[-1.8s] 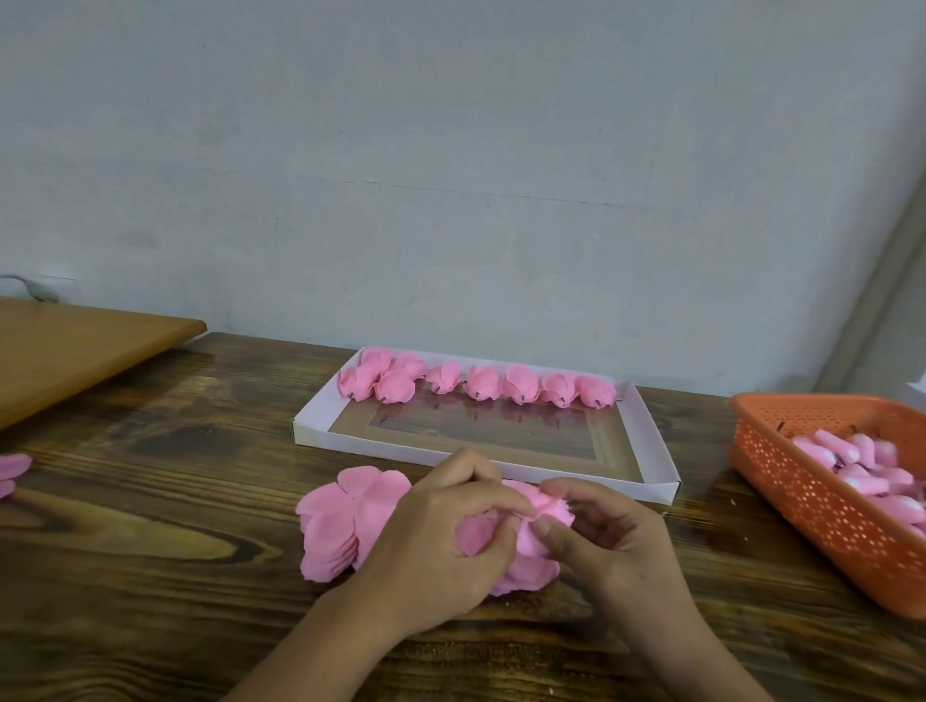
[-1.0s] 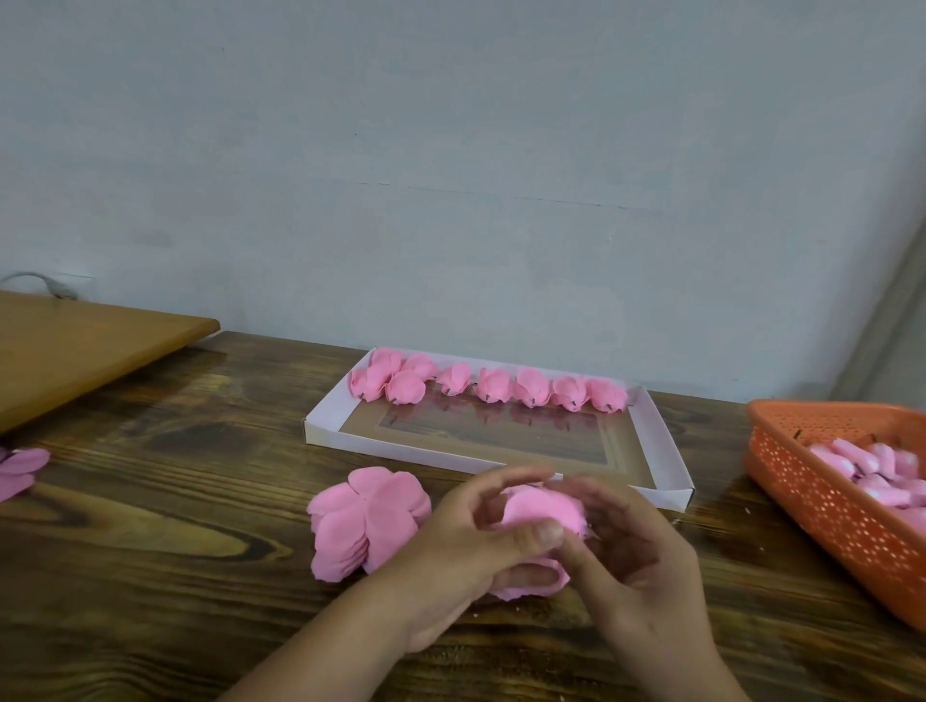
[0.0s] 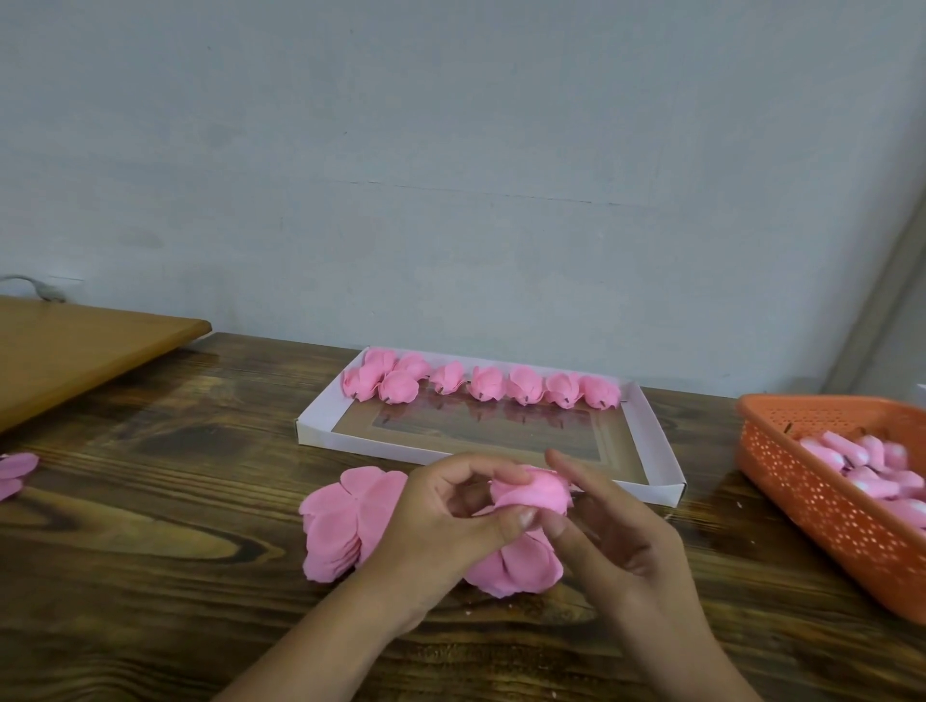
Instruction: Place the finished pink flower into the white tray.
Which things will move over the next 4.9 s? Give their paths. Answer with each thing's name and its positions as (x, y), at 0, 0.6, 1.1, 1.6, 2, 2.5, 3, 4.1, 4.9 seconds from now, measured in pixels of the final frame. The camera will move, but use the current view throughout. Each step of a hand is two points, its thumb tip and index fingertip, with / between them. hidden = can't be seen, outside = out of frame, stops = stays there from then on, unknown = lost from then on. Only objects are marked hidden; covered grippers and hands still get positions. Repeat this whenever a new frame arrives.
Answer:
pink layered rose: (531, 494) (536, 507) (529, 516) (528, 515) (529, 511) (531, 510) (533, 515) (535, 500) (499, 512)
left hand: (536, 516)/(534, 478) (515, 490)/(533, 464) (513, 496)/(533, 475) (519, 493)/(535, 481) (523, 510)/(537, 481) (541, 518)/(551, 500) (523, 493)/(543, 483) (549, 519)/(527, 442) (566, 535)/(555, 531)
right hand: (546, 532)/(543, 465) (557, 525)/(554, 473) (541, 532)/(537, 476) (531, 539)/(530, 494) (533, 536)/(530, 499) (549, 518)/(541, 487) (542, 529)/(539, 494) (562, 517)/(541, 496) (546, 564)/(497, 512)

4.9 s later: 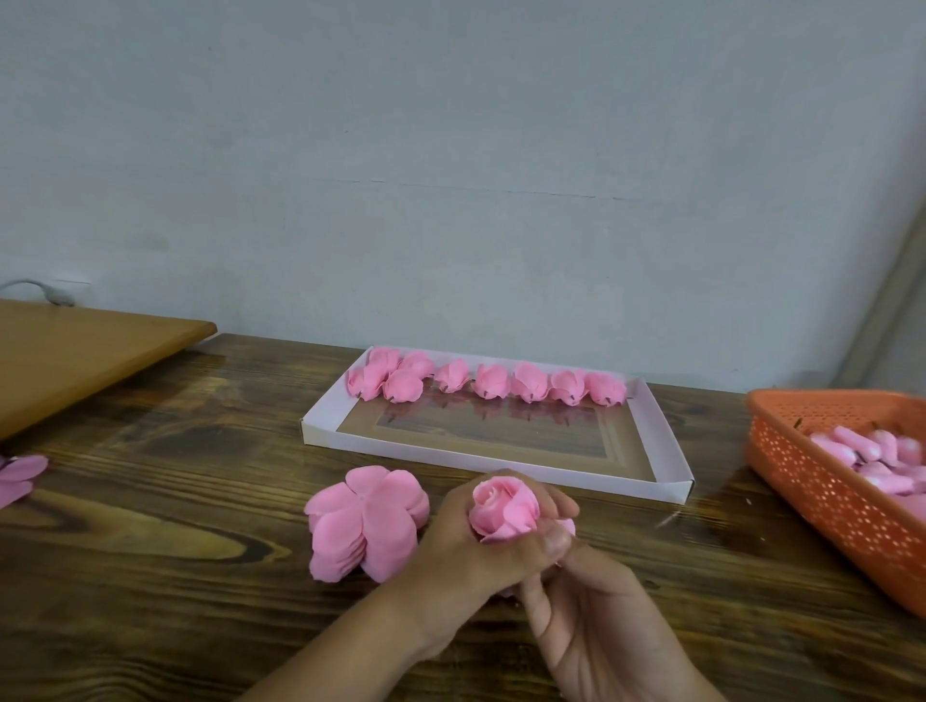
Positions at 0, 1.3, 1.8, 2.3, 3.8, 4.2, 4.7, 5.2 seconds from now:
pink layered rose: (505, 511) (490, 531) (498, 538) (491, 539) (483, 548) (483, 550) (484, 554) (481, 569)
left hand: (573, 534)/(562, 530) (518, 463)/(524, 519) (522, 468)/(515, 523) (519, 468)/(507, 513) (482, 452)/(472, 515) (490, 451)/(475, 514) (473, 451)/(475, 514) (470, 448)/(482, 493)
right hand: (552, 564)/(502, 511) (475, 572)/(496, 604) (499, 600)/(500, 605) (487, 575)/(495, 607) (454, 617)/(456, 535) (471, 571)/(478, 541) (453, 609)/(470, 529) (473, 570)/(459, 565)

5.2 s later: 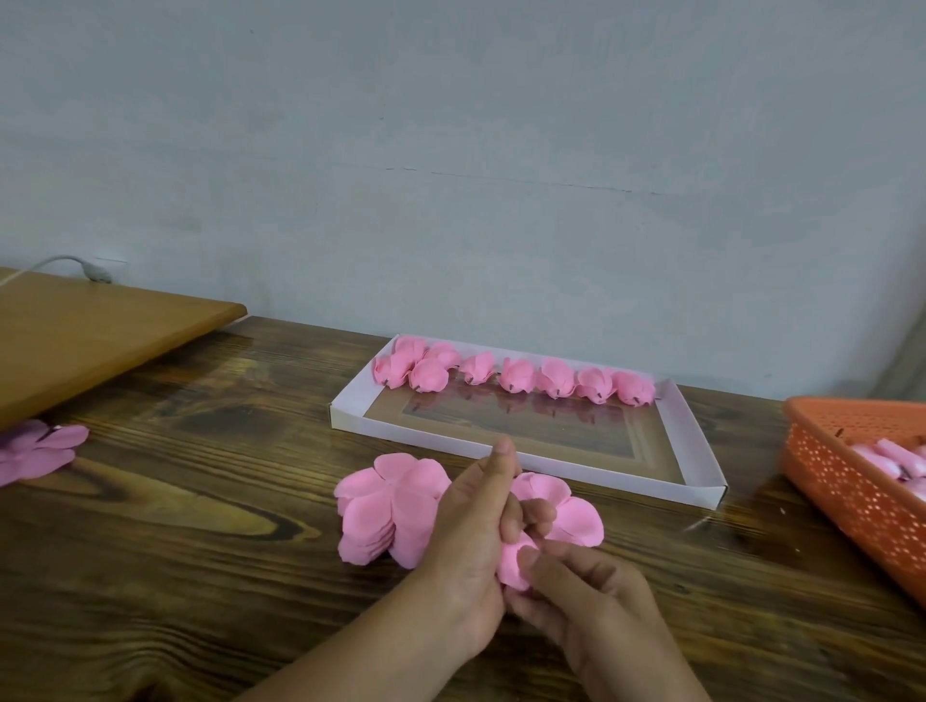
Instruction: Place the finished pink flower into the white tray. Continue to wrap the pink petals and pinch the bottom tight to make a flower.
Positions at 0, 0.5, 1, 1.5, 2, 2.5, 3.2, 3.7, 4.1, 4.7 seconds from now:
pink layered rose: (514, 562) (513, 561) (505, 568) (501, 578) (512, 575) (593, 477) (576, 476) (479, 347) (447, 363) (455, 376)
left hand: (506, 440)/(515, 486) (487, 440)/(514, 478) (491, 450)/(509, 490) (503, 446)/(518, 493) (505, 449)/(521, 493) (584, 486)/(554, 472) (584, 496)/(573, 472) (480, 348)/(478, 375) (450, 377)/(432, 386) (455, 370)/(454, 373)
right hand: (506, 562)/(492, 556) (494, 601)/(491, 534) (487, 575)/(480, 572) (494, 575)/(479, 598) (491, 576)/(485, 608) (585, 508)/(548, 505) (570, 515)/(548, 487) (616, 526)/(612, 475) (598, 552)/(601, 488) (600, 556)/(599, 491)

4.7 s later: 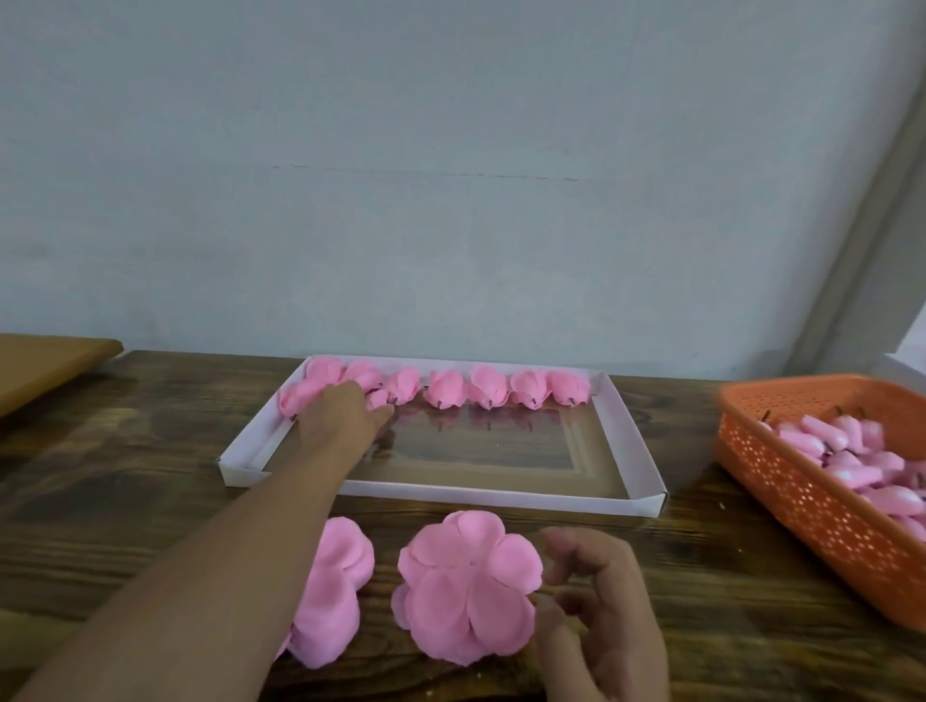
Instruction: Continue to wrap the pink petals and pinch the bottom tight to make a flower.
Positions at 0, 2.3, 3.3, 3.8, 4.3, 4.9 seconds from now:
pink layered rose: (376, 400) (366, 418) stops

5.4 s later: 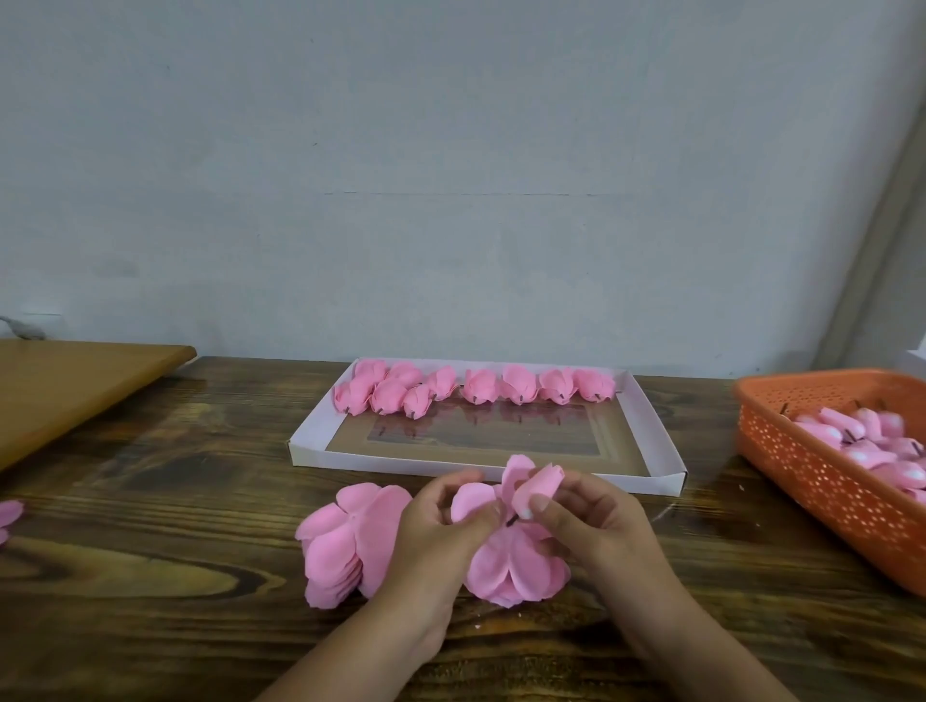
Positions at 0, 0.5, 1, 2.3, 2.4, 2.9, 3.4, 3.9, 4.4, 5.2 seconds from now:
pink rolled bud core: (538, 491) (533, 494) (530, 501) (526, 495) (531, 490) (523, 503) (531, 495) (526, 497) (530, 492) (514, 500)
pink five-lobed petal sheet: (509, 521) (508, 523) (510, 530) (514, 531) (518, 528) (510, 532) (521, 531) (516, 538) (520, 541) (517, 548)
left hand: (507, 502)/(487, 479) (498, 509)/(495, 494) (503, 496)/(516, 503) (521, 495)/(527, 491) (522, 502)/(523, 496) (489, 493)/(503, 494) (498, 498)/(530, 494) (513, 502)/(519, 482) (511, 505)/(526, 481) (514, 511)/(523, 495)
right hand: (532, 495)/(515, 476) (524, 506)/(517, 481) (527, 501)/(502, 494) (524, 520)/(518, 491) (532, 512)/(528, 486) (525, 520)/(518, 492) (528, 511)/(522, 479) (523, 521)/(513, 491) (530, 513)/(522, 484) (524, 520)/(506, 496)

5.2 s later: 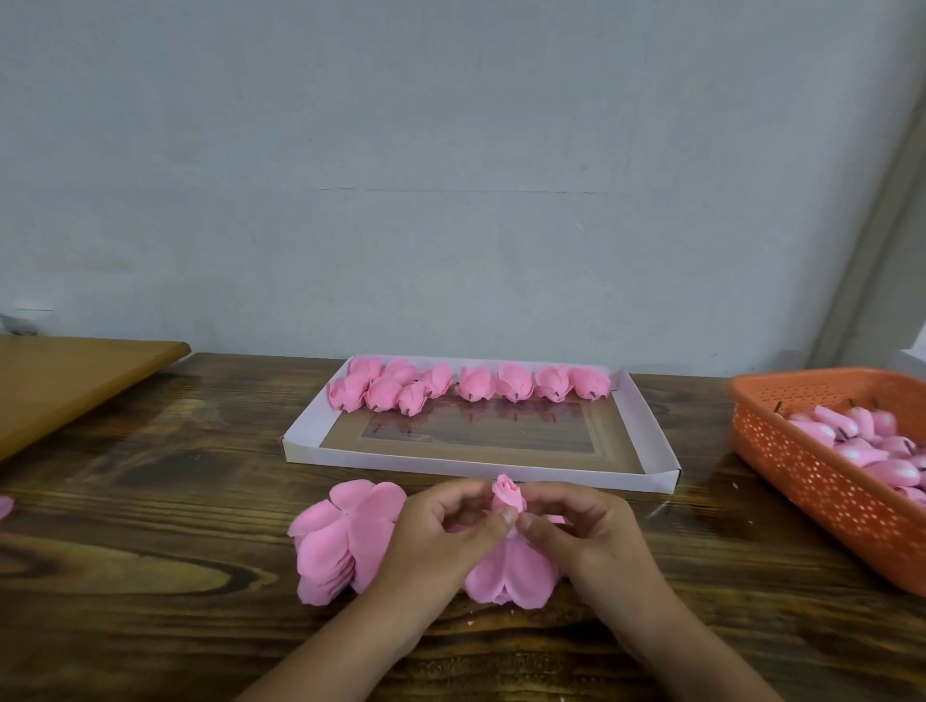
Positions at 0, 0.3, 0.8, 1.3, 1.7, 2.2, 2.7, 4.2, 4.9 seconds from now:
pink rolled bud core: (508, 496) (472, 469) (488, 483) (503, 491) (510, 492) (502, 502) (505, 500) (510, 496) (515, 497)
pink five-lobed petal sheet: (511, 546) (485, 518) (492, 525) (508, 519) (512, 518) (504, 527) (505, 526) (517, 529) (524, 535)
left hand: (507, 508)/(516, 492) (472, 471)/(475, 466) (487, 486)/(491, 478) (505, 499)/(513, 488) (494, 495)/(515, 483) (490, 486)/(503, 502) (489, 482)/(512, 478) (507, 505)/(529, 485) (516, 520)/(530, 486)
right hand: (517, 517)/(500, 493) (526, 558)/(485, 501) (499, 544)/(485, 528) (514, 506)/(513, 517) (516, 510)/(517, 480) (506, 521)/(499, 510) (511, 522)/(503, 514) (516, 517)/(528, 477) (519, 518)/(532, 470)

